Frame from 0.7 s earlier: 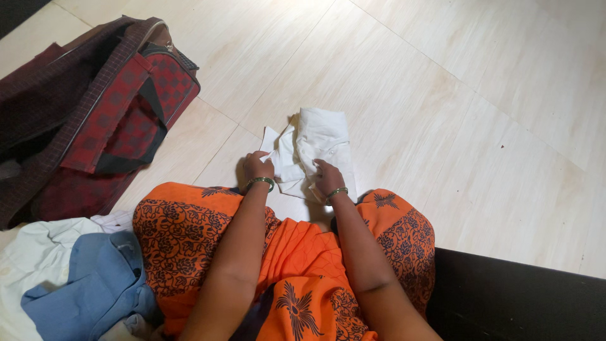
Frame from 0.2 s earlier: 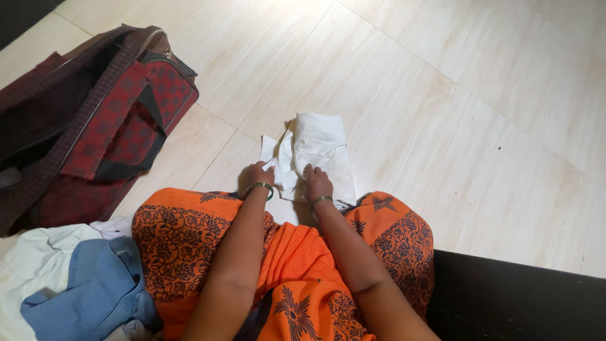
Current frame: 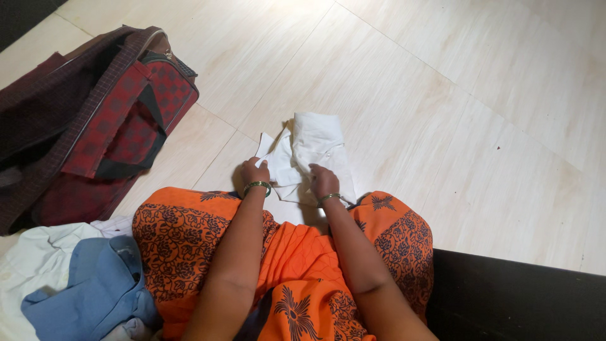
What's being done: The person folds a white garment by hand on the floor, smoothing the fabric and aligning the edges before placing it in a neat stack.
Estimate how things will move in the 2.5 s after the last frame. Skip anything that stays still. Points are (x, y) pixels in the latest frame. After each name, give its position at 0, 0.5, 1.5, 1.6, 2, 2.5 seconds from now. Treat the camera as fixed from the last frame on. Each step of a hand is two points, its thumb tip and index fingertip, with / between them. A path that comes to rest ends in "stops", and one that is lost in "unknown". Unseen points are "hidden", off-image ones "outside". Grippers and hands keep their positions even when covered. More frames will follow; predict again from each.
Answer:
white garment: (308, 159) (307, 159) (305, 167) (304, 167) (304, 168) (301, 176)
left hand: (265, 162)/(260, 162) (259, 161)/(255, 161) (294, 175)/(264, 159) (292, 175)/(261, 160) (293, 172)/(263, 160) (290, 176)/(293, 178)
right hand: (315, 175)/(311, 165) (337, 164)/(339, 153) (309, 170)/(323, 153) (319, 165)/(339, 152) (319, 172)/(330, 165) (312, 177)/(314, 162)

